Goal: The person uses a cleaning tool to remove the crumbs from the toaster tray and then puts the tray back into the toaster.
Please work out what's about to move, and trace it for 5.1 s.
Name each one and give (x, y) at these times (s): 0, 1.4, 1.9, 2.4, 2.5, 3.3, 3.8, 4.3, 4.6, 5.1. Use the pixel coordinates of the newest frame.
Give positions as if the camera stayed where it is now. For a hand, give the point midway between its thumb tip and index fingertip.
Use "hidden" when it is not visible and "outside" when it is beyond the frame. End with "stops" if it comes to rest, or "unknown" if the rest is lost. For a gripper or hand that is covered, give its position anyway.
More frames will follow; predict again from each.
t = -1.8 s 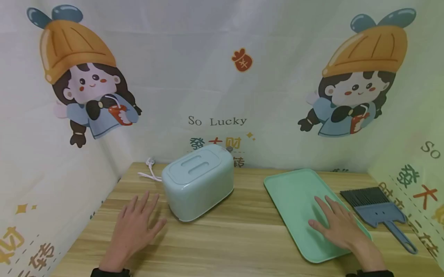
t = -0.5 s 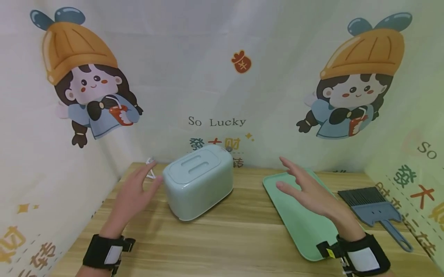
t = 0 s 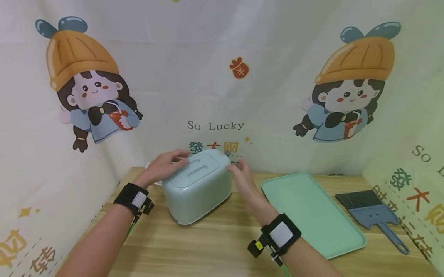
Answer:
mint green toaster: (198, 186) (210, 192) (221, 194) (226, 193) (227, 192) stops
left hand: (186, 155) (197, 162) (203, 167) (207, 167) (207, 166) (211, 164) (219, 166) (220, 169) stops
right hand: (228, 160) (226, 166) (230, 163) (233, 162) (234, 162) (244, 160) (257, 197) (236, 219) (232, 219) (232, 218)

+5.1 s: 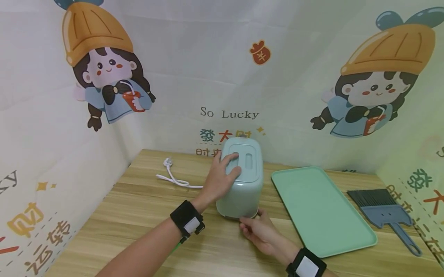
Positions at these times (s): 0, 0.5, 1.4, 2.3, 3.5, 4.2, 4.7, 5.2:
metal crumb tray: (234, 219) (234, 219) (233, 221) (236, 225) (235, 229) (234, 233) stops
right hand: (241, 208) (240, 207) (238, 207) (237, 218) (233, 226) (232, 232) (232, 235) (232, 239)

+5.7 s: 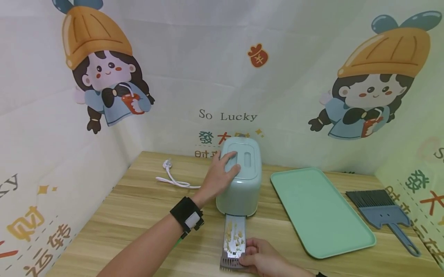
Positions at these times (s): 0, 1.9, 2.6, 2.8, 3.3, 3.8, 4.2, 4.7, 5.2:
metal crumb tray: (234, 238) (253, 235) (292, 222) (291, 214) (285, 209) (286, 212) (287, 214) stops
left hand: (231, 157) (229, 149) (222, 182) (241, 207) (266, 218) stops
right hand: (234, 245) (250, 246) (289, 232) (287, 223) (278, 219) (283, 216) (319, 198) (344, 202) (344, 206)

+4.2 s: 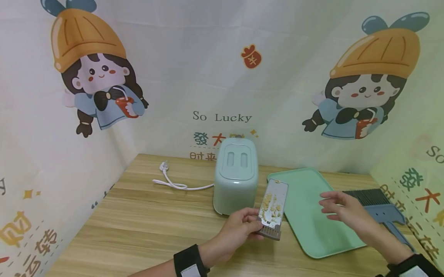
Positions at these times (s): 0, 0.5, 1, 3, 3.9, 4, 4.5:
green plastic tray: (316, 210) (316, 210) (316, 211) (300, 213) stops
blue hand brush: (381, 212) (381, 212) (381, 212) (379, 214) (377, 209) (375, 205) (374, 197)
right hand: (308, 194) (336, 201) (336, 206) (380, 231) (380, 220) (378, 213) (389, 188)

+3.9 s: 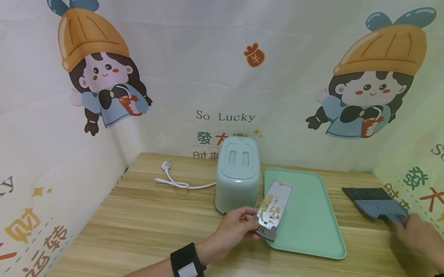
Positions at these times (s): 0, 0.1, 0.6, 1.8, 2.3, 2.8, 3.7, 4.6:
metal crumb tray: (274, 208) (274, 208) (275, 210) (277, 221) (273, 227) (272, 233) (285, 228) (287, 223)
blue hand brush: (380, 208) (379, 204) (378, 196) (313, 189) (306, 195) (296, 198) (298, 195) (302, 187)
right hand: (384, 218) (382, 212) (393, 187) (330, 162) (317, 169) (307, 172) (309, 171) (314, 169)

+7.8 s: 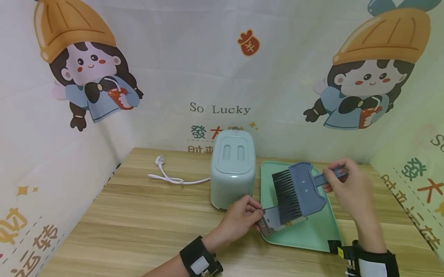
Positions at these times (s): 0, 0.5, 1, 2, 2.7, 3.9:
metal crumb tray: (280, 219) (269, 225) (279, 219) (282, 217) (279, 218) (283, 215)
blue hand brush: (306, 189) (297, 198) (313, 194) (319, 192) (310, 196) (328, 184)
right hand: (313, 167) (304, 172) (318, 171) (325, 169) (315, 171) (338, 166)

